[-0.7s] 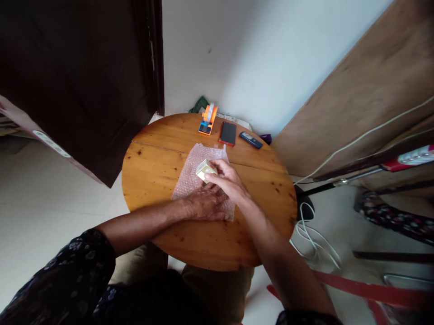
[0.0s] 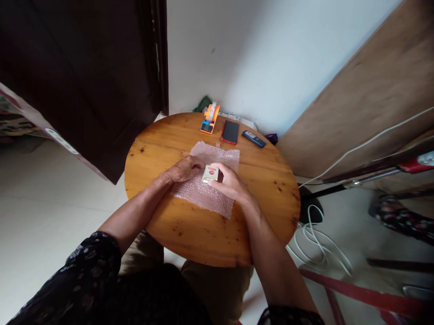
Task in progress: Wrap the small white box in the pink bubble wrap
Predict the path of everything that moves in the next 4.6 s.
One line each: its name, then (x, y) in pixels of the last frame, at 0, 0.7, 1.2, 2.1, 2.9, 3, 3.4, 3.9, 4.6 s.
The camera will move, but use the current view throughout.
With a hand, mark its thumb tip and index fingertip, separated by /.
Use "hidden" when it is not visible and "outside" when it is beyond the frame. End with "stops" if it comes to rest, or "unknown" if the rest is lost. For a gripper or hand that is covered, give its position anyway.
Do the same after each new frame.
pink bubble wrap sheet: (210, 179) (210, 179) (210, 179) (205, 173) (206, 173) (206, 173) (210, 170) (214, 165) (215, 168)
left hand: (196, 170)/(203, 173) (196, 171)/(203, 173) (207, 180)/(217, 163) (206, 180)/(215, 173) (208, 180)/(214, 173) (208, 180)/(215, 173) (210, 180)/(216, 164) (210, 178)/(207, 171) (217, 175)/(201, 172)
right hand: (210, 180)/(210, 166) (211, 185)/(208, 165) (214, 181)/(212, 163) (208, 200)/(215, 198) (210, 205)/(209, 204) (209, 205)/(207, 203) (215, 195)/(214, 202) (223, 168)/(219, 170) (221, 171)/(221, 165)

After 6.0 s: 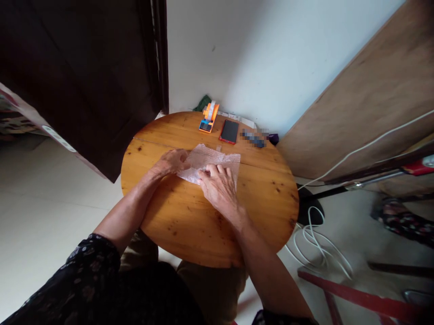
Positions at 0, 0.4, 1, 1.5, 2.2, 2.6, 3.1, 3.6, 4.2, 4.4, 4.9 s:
pink bubble wrap sheet: (210, 164) (210, 165) (215, 164) (218, 167) (221, 170) (221, 170) (219, 171) (221, 171) (218, 168) (217, 168) (215, 168)
left hand: (188, 165)/(187, 162) (186, 168)/(183, 169) (202, 166)/(198, 168) (206, 175)/(208, 178) (205, 178)/(214, 179) (205, 179)/(214, 180) (208, 183)/(217, 182) (208, 182)/(217, 182) (210, 183)/(218, 183) (209, 182)/(216, 179) (211, 174)/(208, 169)
right hand: (200, 179)/(198, 176) (199, 180)/(199, 175) (199, 181)/(199, 176) (218, 178)/(211, 167) (236, 176)/(243, 171) (222, 180)/(237, 168) (222, 173)/(228, 164) (220, 175)/(227, 169) (216, 170)/(226, 160) (215, 167)/(225, 159) (211, 182)/(216, 157)

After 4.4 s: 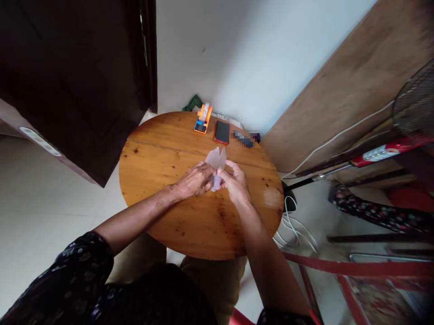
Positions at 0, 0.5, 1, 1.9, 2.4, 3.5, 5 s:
pink bubble wrap sheet: (216, 168) (214, 168) (216, 167) (215, 167) (215, 168) (211, 181) (207, 177)
left hand: (209, 182)/(216, 179) (211, 174)/(208, 170) (209, 179)/(210, 178) (209, 183)/(217, 179) (210, 184)/(218, 179) (208, 180)/(212, 171) (211, 174)/(209, 171)
right hand: (216, 168)/(222, 160) (210, 182)/(214, 158) (228, 165)/(228, 153) (229, 161)/(230, 156) (214, 158)/(217, 158) (219, 186)/(210, 183) (206, 185)/(211, 160)

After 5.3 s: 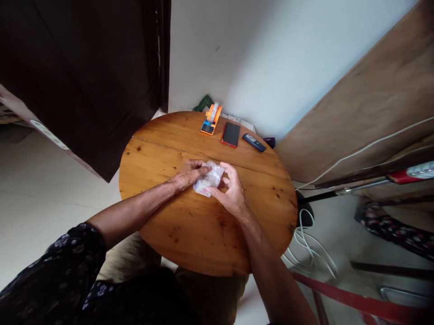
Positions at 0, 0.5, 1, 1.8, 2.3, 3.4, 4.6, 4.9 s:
left hand: (213, 169)/(209, 172) (211, 165)/(208, 170) (212, 167)/(210, 169) (212, 177)/(211, 163) (211, 177)/(211, 162) (210, 176)/(209, 159) (204, 170)/(206, 159) (203, 167)/(204, 157)
right hand: (207, 188)/(217, 163) (207, 187)/(206, 174) (208, 182)/(209, 174) (214, 175)/(221, 159) (213, 176)/(218, 162) (213, 168)/(218, 154) (214, 175)/(207, 174) (211, 184)/(215, 158)

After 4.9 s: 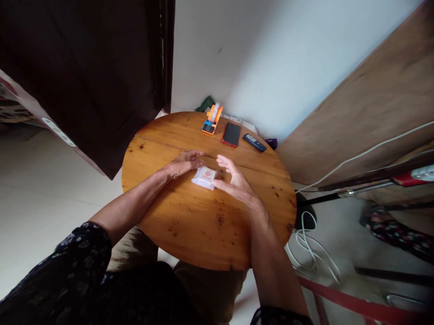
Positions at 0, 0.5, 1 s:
right hand: (211, 182)/(215, 156) (207, 187)/(209, 160) (212, 181)/(206, 177)

